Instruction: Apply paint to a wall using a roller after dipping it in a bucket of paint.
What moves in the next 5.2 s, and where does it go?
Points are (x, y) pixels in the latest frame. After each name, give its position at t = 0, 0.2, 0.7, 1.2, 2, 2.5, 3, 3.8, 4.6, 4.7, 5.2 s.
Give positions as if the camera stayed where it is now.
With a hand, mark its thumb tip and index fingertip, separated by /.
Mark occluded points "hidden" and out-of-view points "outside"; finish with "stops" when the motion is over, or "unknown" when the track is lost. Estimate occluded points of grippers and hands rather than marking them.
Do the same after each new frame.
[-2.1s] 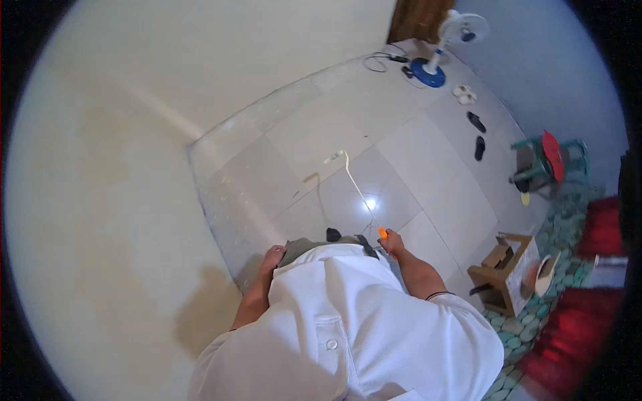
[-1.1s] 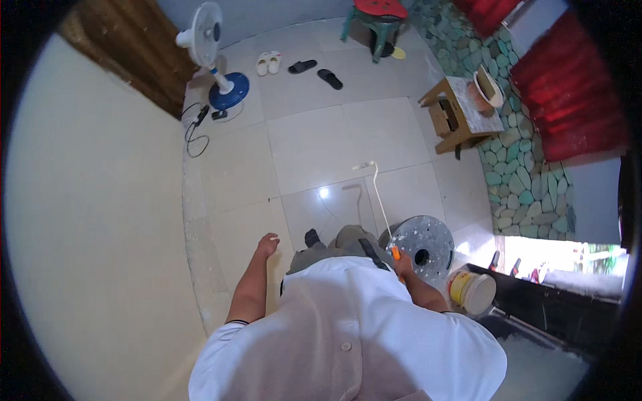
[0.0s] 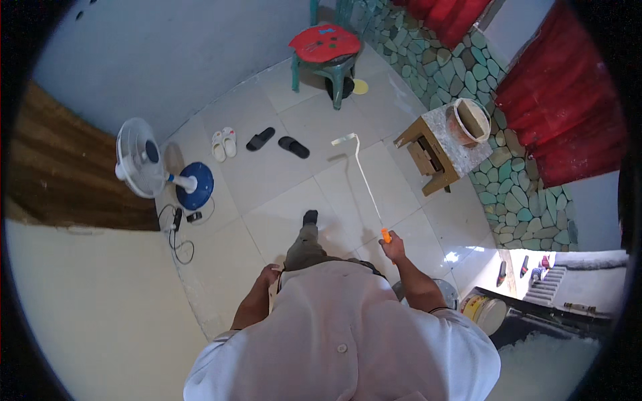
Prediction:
paint roller with orange handle: (368, 188) (370, 189) (412, 168) (491, 142) (503, 109) (496, 116) (487, 118) (502, 108) (502, 108) (499, 111) (490, 115)
left hand: (282, 272)/(283, 264) (273, 241)/(274, 235) (309, 155)/(312, 151) (333, 145)/(340, 141) (386, 107)/(386, 108) (387, 114)/(389, 114) (380, 114)/(381, 116) (384, 118)/(384, 120) stops
right hand: (381, 241)/(387, 237) (377, 241)/(384, 237) (394, 224)/(400, 224) (484, 186)/(491, 184) (520, 125)/(520, 130) (505, 125)/(507, 129) (491, 125)/(494, 130) (515, 125)/(513, 128) (512, 124)/(512, 127) (508, 127)/(509, 128) (497, 131)/(499, 132)

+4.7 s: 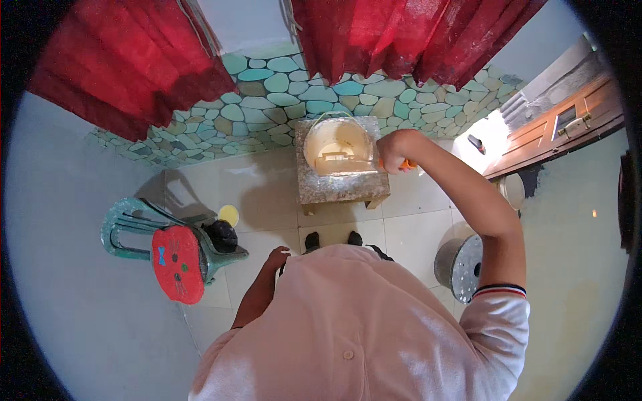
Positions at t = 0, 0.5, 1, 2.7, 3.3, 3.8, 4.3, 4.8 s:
paint roller with orange handle: (367, 161) (356, 159) (350, 159) (373, 175) (347, 164) (347, 165) (371, 170) (385, 186)
left hand: (289, 254)/(289, 250) (289, 259)/(288, 255) (291, 254)/(291, 249) (294, 255)/(292, 250) (292, 268)/(291, 266) (291, 261)/(294, 257) stops
right hand: (401, 174)/(402, 171) (385, 168)/(385, 164) (381, 169)/(380, 166) (421, 192)/(416, 186) (383, 176)/(382, 174) (380, 177)/(380, 174) (408, 186)/(408, 185) (445, 215)/(434, 201)

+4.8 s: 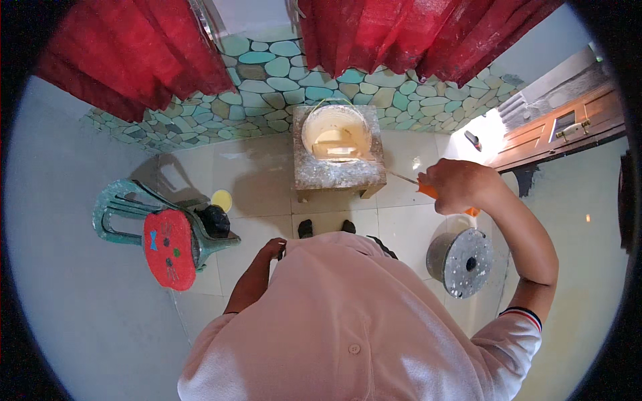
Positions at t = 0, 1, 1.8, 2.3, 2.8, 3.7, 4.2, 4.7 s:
paint roller with orange handle: (389, 171) (363, 151) (353, 148) (374, 157) (394, 170) (371, 152) (353, 146) (370, 155)
left hand: (286, 245)/(288, 244) (281, 245)/(284, 241) (281, 247)/(285, 243) (284, 247)/(287, 244) (281, 248)/(284, 243) (286, 251)/(287, 248) (284, 257)/(286, 260) (284, 252)/(288, 254)
right hand: (448, 204)/(437, 190) (401, 165)/(401, 161) (385, 159)/(385, 157) (418, 176)/(415, 173) (464, 204)/(451, 190) (417, 168)/(416, 161) (386, 157)/(385, 155) (413, 173)/(408, 169)

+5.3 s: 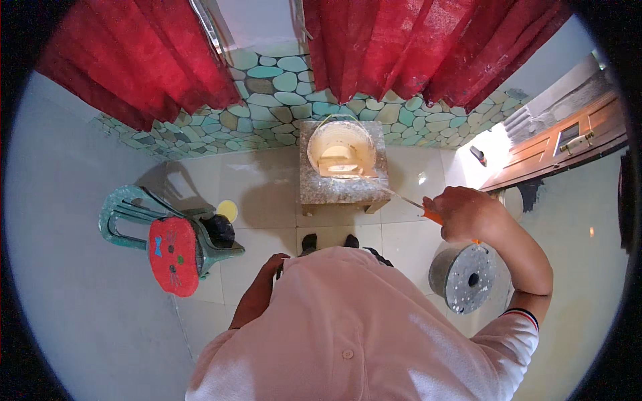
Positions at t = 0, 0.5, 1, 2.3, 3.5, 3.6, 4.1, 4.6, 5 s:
paint roller with orange handle: (391, 191) (377, 181) (355, 166) (377, 175) (362, 169) (361, 168) (377, 169) (382, 176) (385, 183)
left hand: (287, 259)/(290, 260) (289, 259)/(291, 257) (289, 264)/(290, 265) (288, 255)/(291, 252) (285, 256)/(277, 258) (285, 255)/(277, 258) (282, 261)/(282, 260) (289, 251)/(289, 251) (287, 263)/(286, 262)
right hand: (452, 228)/(439, 213) (423, 202)/(417, 197) (389, 181)/(385, 178) (420, 196)/(415, 191) (389, 187)/(390, 183) (388, 183)/(389, 180) (413, 197)/(403, 179) (420, 213)/(413, 192) (417, 235)/(415, 226)

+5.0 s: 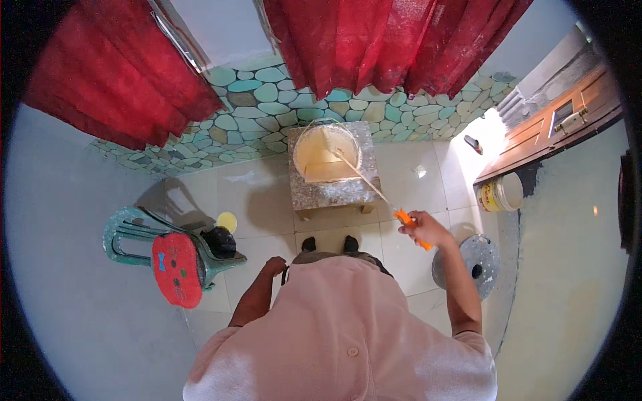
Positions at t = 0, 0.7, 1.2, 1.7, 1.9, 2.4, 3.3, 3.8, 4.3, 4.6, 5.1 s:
paint roller with orange handle: (368, 183) (363, 224) (389, 297) (425, 341) (428, 368) (456, 388) (506, 361) (534, 338) (545, 317) (552, 311) (554, 300)
left hand: (285, 267)/(285, 266) (292, 280)/(293, 276) (278, 293)/(280, 289) (324, 286)/(328, 280) (349, 309)/(353, 305) (369, 306)/(370, 302) (460, 312)/(463, 309) (459, 316)/(458, 313) (486, 299)/(484, 296) (495, 295)/(493, 292) (515, 273)/(513, 271)
right hand: (404, 234)/(403, 225) (371, 295)/(376, 287) (358, 358)/(364, 351) (373, 386)/(378, 383) (377, 399)/(381, 395) outside/(410, 400) (473, 380)/(476, 380) (513, 359)/(510, 357) (528, 337)/(523, 337) (535, 331)/(532, 332) (539, 318)/(536, 320)

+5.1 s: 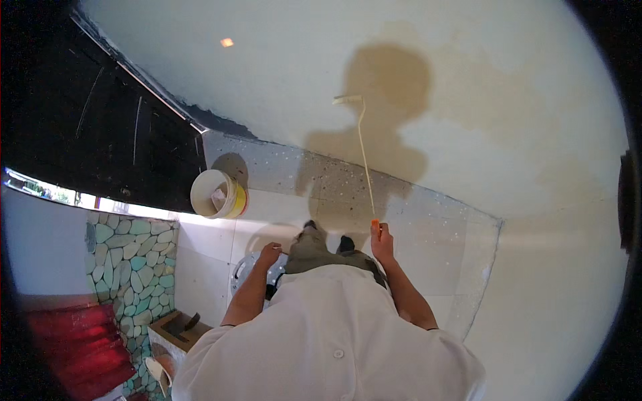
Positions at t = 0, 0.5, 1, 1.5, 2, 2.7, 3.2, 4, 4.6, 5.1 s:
paint roller with orange handle: (366, 168) (359, 151) (343, 150) (355, 120) (351, 151) (355, 127) (354, 134) (348, 158) (360, 132) (354, 152)
left hand: (281, 249)/(281, 247) (251, 201)/(253, 199) (238, 196)/(240, 195) (244, 199)/(243, 201) (237, 196)/(238, 197) (248, 195)/(249, 196) (240, 190)/(241, 191) (234, 211)/(234, 214) stops
right hand: (375, 227)/(378, 228) (349, 213)/(351, 219) (324, 200)/(320, 205) (334, 184)/(330, 191) (333, 205)/(331, 211) (333, 190)/(329, 197) (334, 193)/(331, 199) (334, 211)/(331, 218) (340, 186)/(334, 194) (337, 206)/(336, 213)

